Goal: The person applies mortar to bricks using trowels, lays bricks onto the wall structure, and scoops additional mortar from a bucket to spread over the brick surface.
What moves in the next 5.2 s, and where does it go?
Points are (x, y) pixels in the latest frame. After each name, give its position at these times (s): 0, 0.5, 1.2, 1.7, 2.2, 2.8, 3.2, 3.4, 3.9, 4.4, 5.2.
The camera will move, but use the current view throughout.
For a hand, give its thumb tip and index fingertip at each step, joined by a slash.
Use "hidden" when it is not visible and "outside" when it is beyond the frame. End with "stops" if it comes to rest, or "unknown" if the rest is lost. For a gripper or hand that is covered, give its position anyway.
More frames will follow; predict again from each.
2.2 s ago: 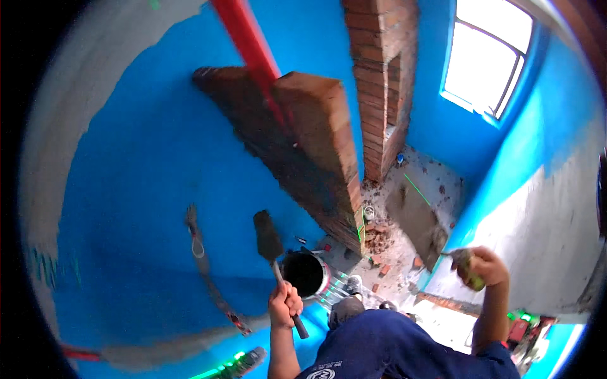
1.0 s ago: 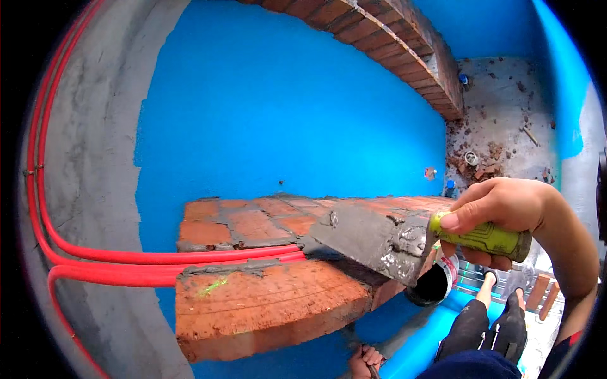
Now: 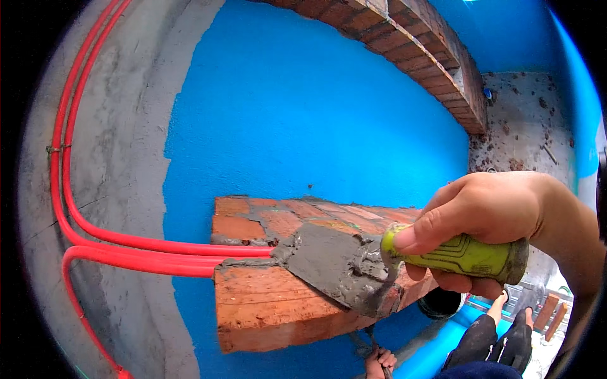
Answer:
wide trowel with yellow-green handle: (379, 265) (353, 269) (381, 231) (522, 289) (494, 343) (438, 331) (487, 314) (490, 312) (469, 352) (432, 341) (406, 284)
narrow trowel with long gray handle: (374, 345) (378, 345) (381, 344) (393, 347) (414, 355) outside outside outside outside (404, 373) (397, 352)
left hand: (376, 348)/(379, 355) (377, 347)/(381, 353) (379, 347)/(383, 354) (391, 346)/(396, 356) (415, 360)/(422, 369) outside outside outside outside outside (404, 364)/(415, 371)
right hand: (406, 240)/(426, 281) (364, 246)/(398, 290) (416, 220)/(435, 254) (561, 326)/(549, 325) (533, 351)/(517, 359) (469, 354)/(466, 340) (504, 338)/(503, 325) (512, 342)/(514, 334) (503, 360)/(495, 351) (471, 344)/(459, 339) (417, 311)/(424, 300)

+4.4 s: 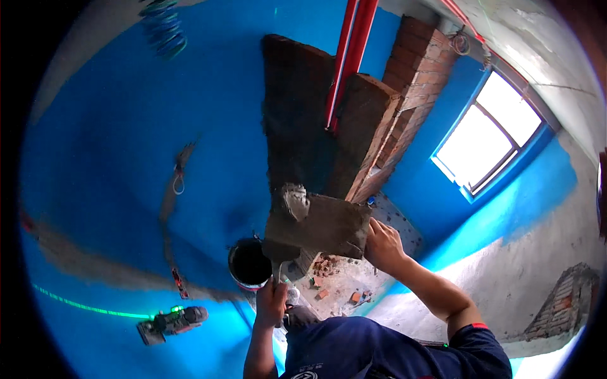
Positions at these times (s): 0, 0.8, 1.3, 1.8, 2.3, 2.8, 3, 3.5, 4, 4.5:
wide trowel with yellow-green handle: (332, 228) (334, 182) (342, 180) (350, 182) (344, 175) (369, 191) (345, 203) (285, 277) (267, 263) (279, 283)
narrow trowel with long gray handle: (278, 261) (249, 254) (246, 254) (248, 254) (248, 253) (243, 253) (244, 252) (255, 259) (246, 315) (215, 271)
left hand: (283, 283)/(284, 291) (253, 270)/(257, 286) (251, 269)/(253, 287) (253, 269)/(256, 287) (252, 268)/(254, 285) (249, 267)/(253, 283) (249, 266)/(252, 283) (259, 278)/(262, 292) (255, 320)/(257, 325) (220, 270)/(221, 279)
right hand: (363, 240)/(363, 225) (324, 205)/(332, 201) (327, 200)/(327, 204) (330, 220)/(335, 222) (331, 202)/(333, 203) (342, 228)/(348, 229) (328, 239)/(337, 239) (310, 296)/(311, 284) (285, 285)/(286, 279) (300, 286)/(298, 283)

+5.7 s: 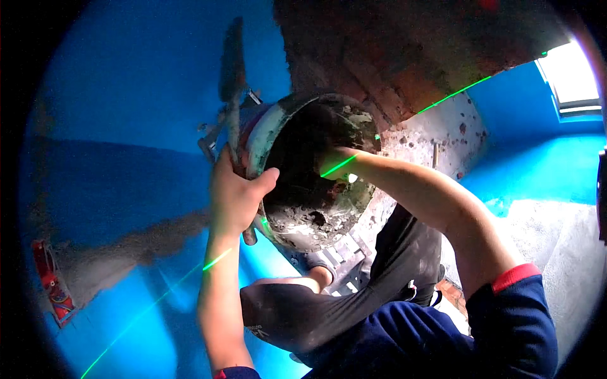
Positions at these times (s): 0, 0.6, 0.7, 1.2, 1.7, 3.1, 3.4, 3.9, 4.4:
wide trowel with yellow-green handle: hidden (312, 189) (308, 187) hidden hidden (336, 168) (329, 221) (296, 197) (292, 220)
narrow trowel with long gray handle: (233, 123) (218, 129) (221, 127) (223, 128) hidden (218, 135) (210, 138) (212, 136) (212, 149)
mortar bucket: (309, 171) (306, 183) (310, 178) (311, 179) (307, 167) (325, 173) (323, 175) (333, 176) (336, 181)
left hand: (271, 171)/(253, 149) (260, 167)/(239, 142) (263, 161)/(242, 134) (259, 163)/(241, 137) (239, 165)/(224, 132) (257, 174)/(236, 134) (260, 180)/(238, 142) (265, 187)/(243, 144) (265, 203)/(244, 158)
right hand: (319, 169)/(319, 166) (342, 210)/(344, 205) (344, 204)/(345, 200) (367, 141)/(367, 136) (317, 193)/(313, 186) (364, 184)/(363, 182) (350, 215)/(359, 228) (318, 208)/(329, 219) (300, 217)/(308, 235)

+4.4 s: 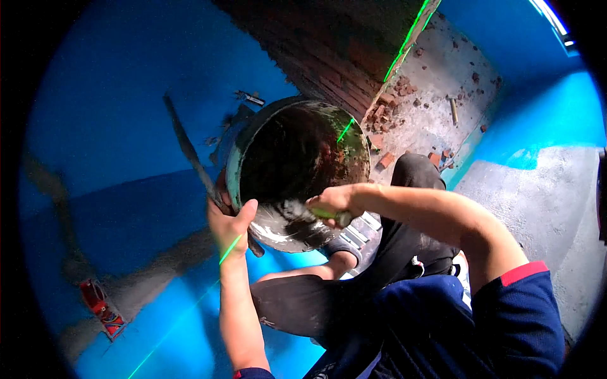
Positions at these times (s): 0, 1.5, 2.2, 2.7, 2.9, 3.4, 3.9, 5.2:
wide trowel with yellow-green handle: (299, 208) hidden (277, 137) (276, 173) (277, 161) (288, 161) hidden (319, 153)
narrow trowel with long gray handle: (201, 171) (182, 156) (188, 155) (194, 146) (183, 162) (192, 158) (195, 154) (200, 126)
mortar bucket: (298, 173) (282, 165) (283, 164) (288, 163) (279, 166) (281, 169) (279, 167) (296, 154)
left hand: (254, 202)/(231, 169) (227, 186)/(208, 158) (233, 183)/(218, 151) (238, 179)/(222, 138) (229, 189)/(213, 152) (234, 187)/(220, 153) (239, 181)/(223, 145) (241, 168)/(229, 131)
right hand: (305, 204)/(316, 219) (270, 147)/(268, 142) (277, 141)/(280, 137) (324, 188)/(315, 188) (305, 176)/(298, 171) (313, 180)/(313, 176) (302, 139)/(298, 129) (312, 166)/(312, 167)

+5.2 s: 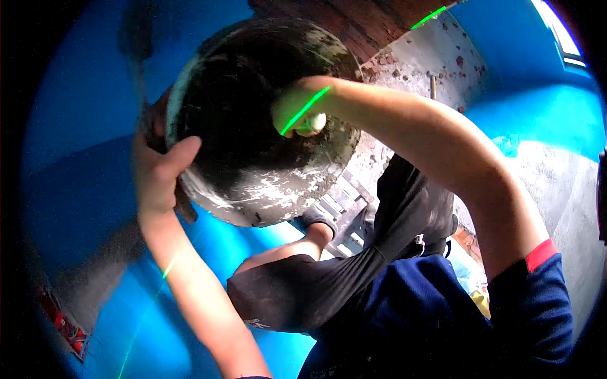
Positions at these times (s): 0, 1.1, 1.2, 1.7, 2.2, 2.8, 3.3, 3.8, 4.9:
wide trowel with yellow-green handle: (289, 121) (233, 156) (242, 155) (238, 147) (220, 157) (260, 117) (267, 120) (263, 151) (209, 172)
narrow trowel with long gray handle: (141, 93) (141, 118) (136, 123) (136, 127) (145, 108) (155, 102) (170, 108) (163, 116) (129, 188)
mortar bucket: (266, 122) (260, 136) (256, 138) (253, 142) (263, 136) (268, 126) (269, 135) (262, 136) (198, 152)
left hand: (193, 144)/(179, 96) (194, 159)/(177, 108) (191, 158)/(176, 110) (189, 156)/(173, 112) (201, 145)/(187, 101) (203, 142)/(184, 101) (221, 142)/(202, 101) (216, 146)/(193, 104) (152, 193)/(148, 187)
right hand: (282, 137)/(281, 138) (277, 173)/(273, 173) (287, 169)/(282, 170) (262, 158)/(263, 155) (253, 169)/(252, 164) (279, 154)/(279, 149) (290, 126)/(290, 124) (291, 164)/(299, 163) (261, 206)/(276, 205)

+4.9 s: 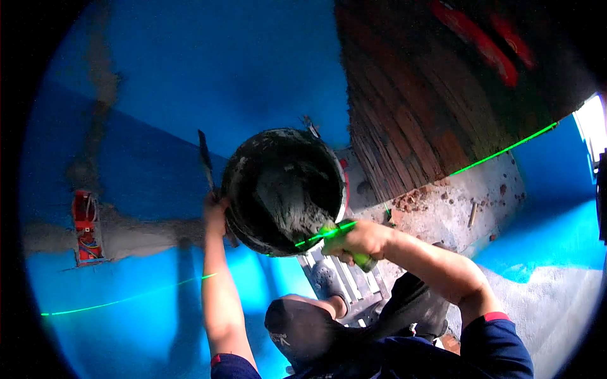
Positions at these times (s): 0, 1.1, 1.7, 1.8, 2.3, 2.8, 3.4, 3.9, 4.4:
wide trowel with yellow-green handle: (303, 210) (291, 196) (488, 108) hidden hidden hidden hidden hidden hidden
narrow trowel with long gray handle: (210, 180) (181, 218) hidden hidden hidden hidden hidden hidden hidden
mortar bucket: (285, 192) (252, 191) stops
left hand: (226, 197)/(224, 191) (189, 224)/(196, 237) unknown
right hand: (328, 252)/(339, 256) (332, 269)/(334, 258) outside unknown

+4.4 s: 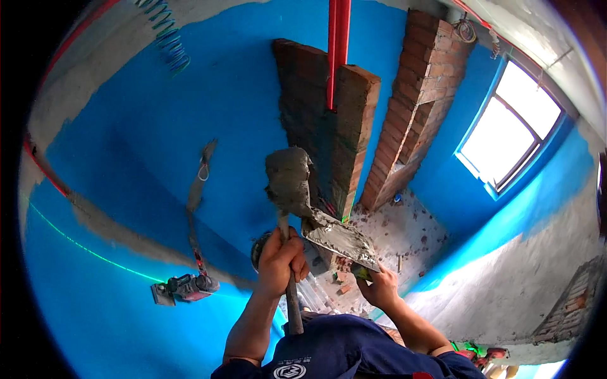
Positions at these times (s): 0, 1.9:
wide trowel with yellow-green handle: (346, 244) (349, 199)
right hand: (360, 277)/(360, 268) (366, 230)/(370, 215)

